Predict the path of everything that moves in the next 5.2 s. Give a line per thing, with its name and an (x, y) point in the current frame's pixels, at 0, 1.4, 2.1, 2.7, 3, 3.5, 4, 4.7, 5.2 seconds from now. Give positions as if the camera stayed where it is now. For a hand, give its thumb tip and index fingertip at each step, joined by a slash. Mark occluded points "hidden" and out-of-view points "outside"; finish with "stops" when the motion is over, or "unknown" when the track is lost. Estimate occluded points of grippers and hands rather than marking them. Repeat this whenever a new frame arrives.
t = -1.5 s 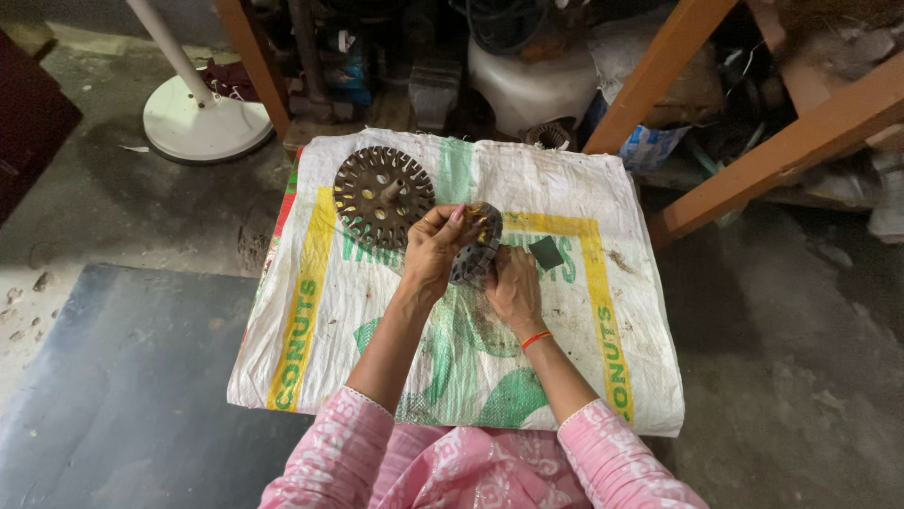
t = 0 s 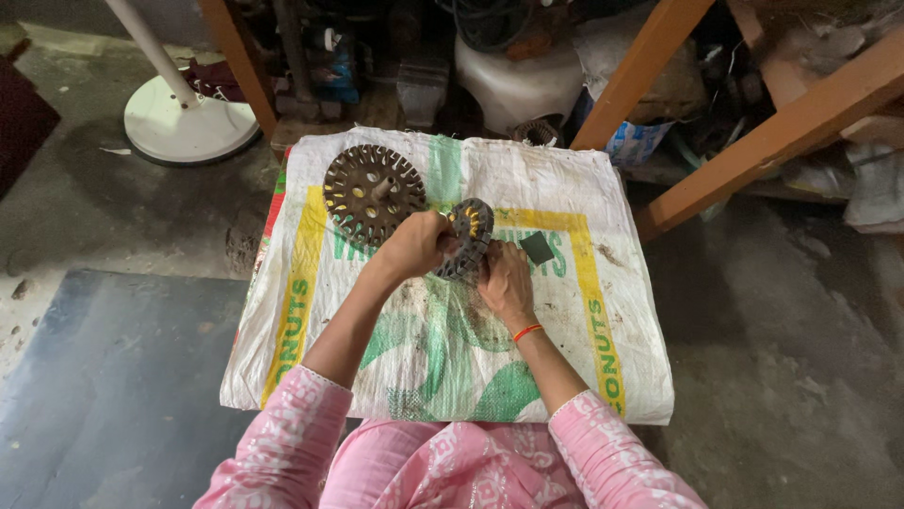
left hand: (451, 242)/(446, 247) (480, 227)/(481, 215) (481, 238)/(484, 234) (488, 250)/(494, 239) (487, 227)/(489, 222) (506, 229)/(503, 226) (459, 198)/(472, 187) (469, 227)/(468, 235) (500, 219)/(495, 214)

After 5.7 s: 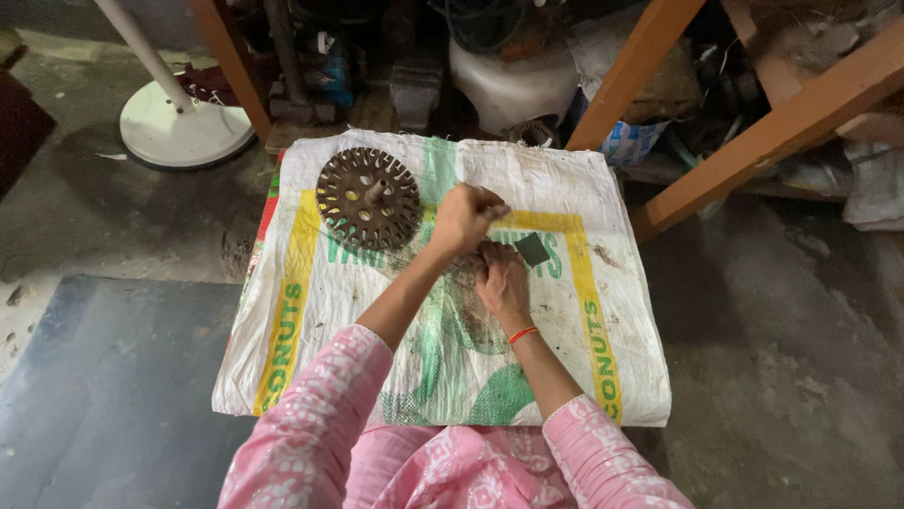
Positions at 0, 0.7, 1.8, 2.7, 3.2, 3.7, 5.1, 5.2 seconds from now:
left hand: (503, 207)/(504, 207) (476, 187)/(475, 183) (442, 221)/(445, 223) (476, 292)/(453, 200) (469, 271)/(434, 223) (461, 290)/(448, 232) (452, 292)/(440, 235) (452, 294)/(440, 236)
right hand: (481, 259)/(481, 251) (478, 259)/(480, 250) (505, 242)/(514, 221) (487, 218)/(484, 219) (483, 228)/(479, 229) (493, 233)/(481, 239) (479, 254)/(481, 255) (488, 254)/(487, 256)

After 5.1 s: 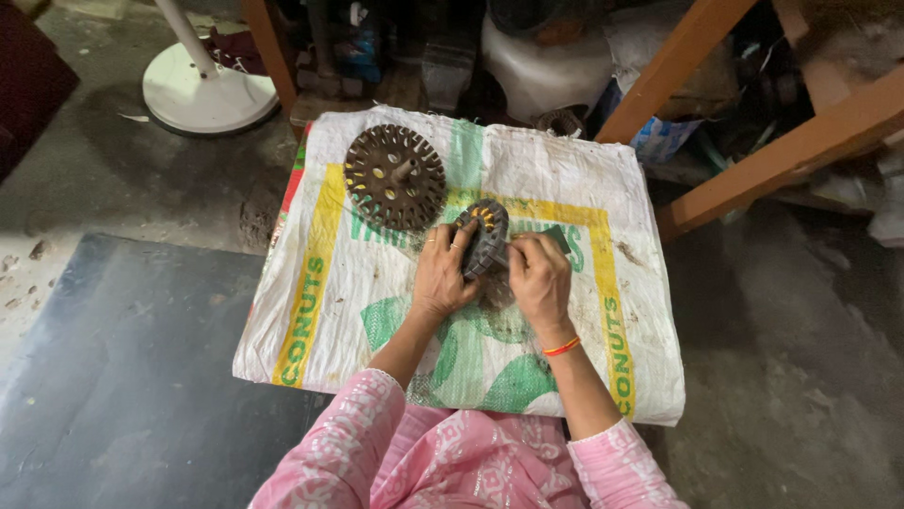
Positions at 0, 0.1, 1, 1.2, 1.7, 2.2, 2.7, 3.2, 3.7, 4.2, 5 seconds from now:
right hand: (509, 240)/(511, 242) (519, 241)/(517, 243) (522, 227)/(523, 219) (521, 234)/(519, 227) (518, 235)/(518, 228) (512, 247)/(510, 247) (508, 208)/(505, 211) (530, 220)/(529, 216) (519, 224)/(518, 211) (525, 233)/(519, 218) (528, 195)/(523, 197)

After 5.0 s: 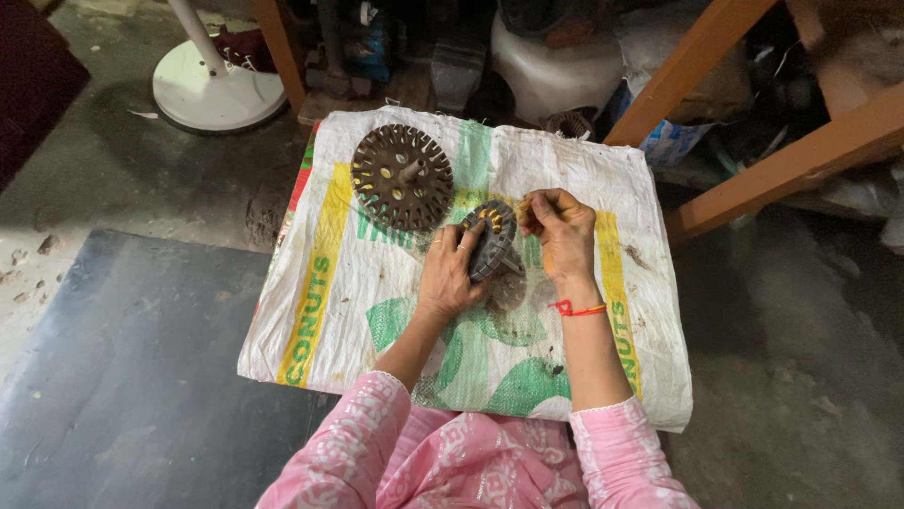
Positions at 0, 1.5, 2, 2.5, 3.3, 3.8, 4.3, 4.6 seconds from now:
right hand: (538, 197)/(532, 199) (561, 218)/(563, 211) (583, 203)/(585, 203) (547, 211)/(550, 212) (534, 231)/(528, 226) (530, 217)/(528, 218) (514, 198)/(515, 196) (535, 197)/(531, 200)

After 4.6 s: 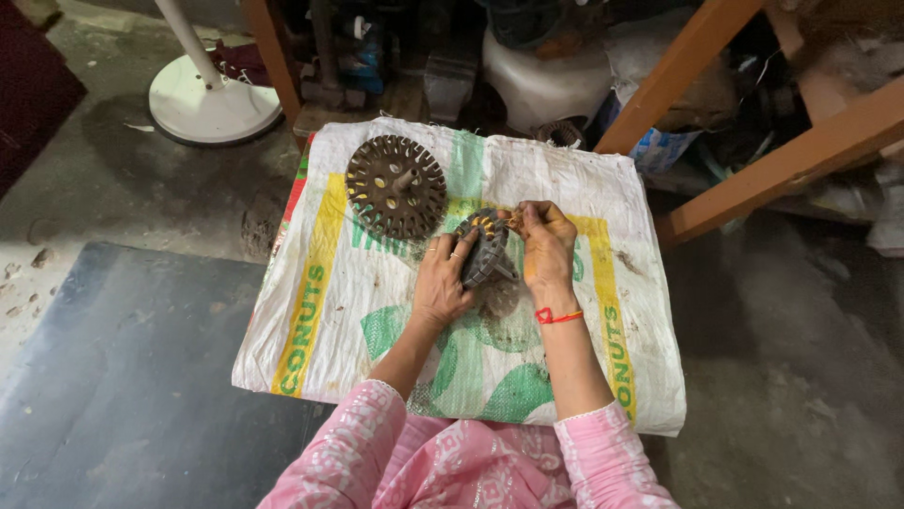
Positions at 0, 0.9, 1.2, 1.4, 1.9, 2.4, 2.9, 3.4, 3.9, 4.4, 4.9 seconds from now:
left hand: (469, 285)/(472, 228) (473, 282)/(474, 227) (475, 287)/(471, 228) (476, 287)/(472, 228) (477, 285)/(473, 229) (476, 283)/(472, 228) (484, 298)/(472, 235) (485, 310)/(470, 244) (492, 302)/(473, 254) (493, 299)/(481, 231) (485, 298)/(477, 219)
right hand: (528, 206)/(524, 208) (527, 241)/(526, 226) (528, 237)/(525, 230) (525, 239)/(517, 232) (515, 256)/(517, 244) (516, 268)/(511, 262) (513, 228)/(509, 227) (504, 232)/(504, 226) (487, 239)/(492, 239) (508, 224)/(513, 220) (513, 229)/(520, 228)

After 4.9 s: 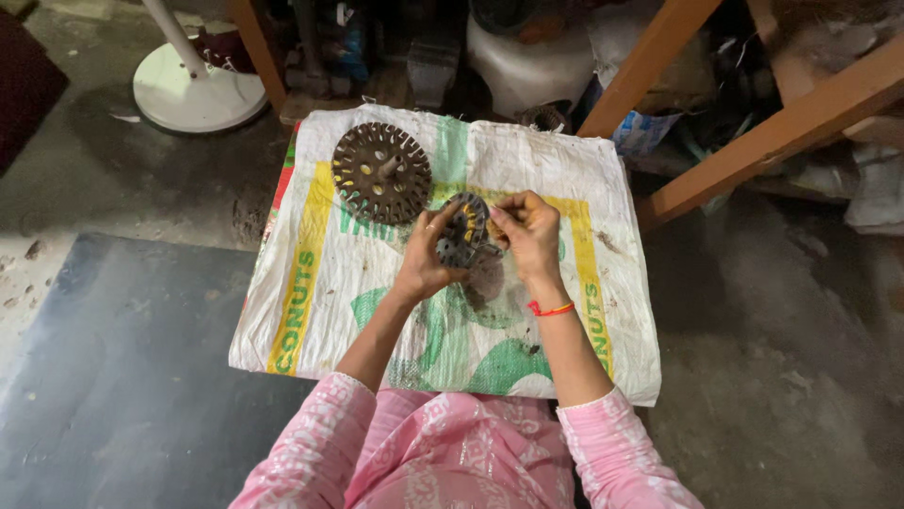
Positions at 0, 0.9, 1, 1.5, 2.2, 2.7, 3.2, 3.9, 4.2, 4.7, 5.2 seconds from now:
left hand: (468, 276)/(458, 200) (472, 275)/(465, 212) (471, 273)/(463, 214) (470, 278)/(464, 215) stops
right hand: (493, 209)/(500, 208) (477, 249)/(490, 230) (472, 255)/(488, 232) (492, 251)/(499, 236) (489, 256)/(489, 256) (516, 224)/(516, 221) (505, 225)/(507, 224) (504, 248)/(504, 228) (504, 209)/(511, 204) (507, 207)/(517, 204) (504, 205)/(508, 200)

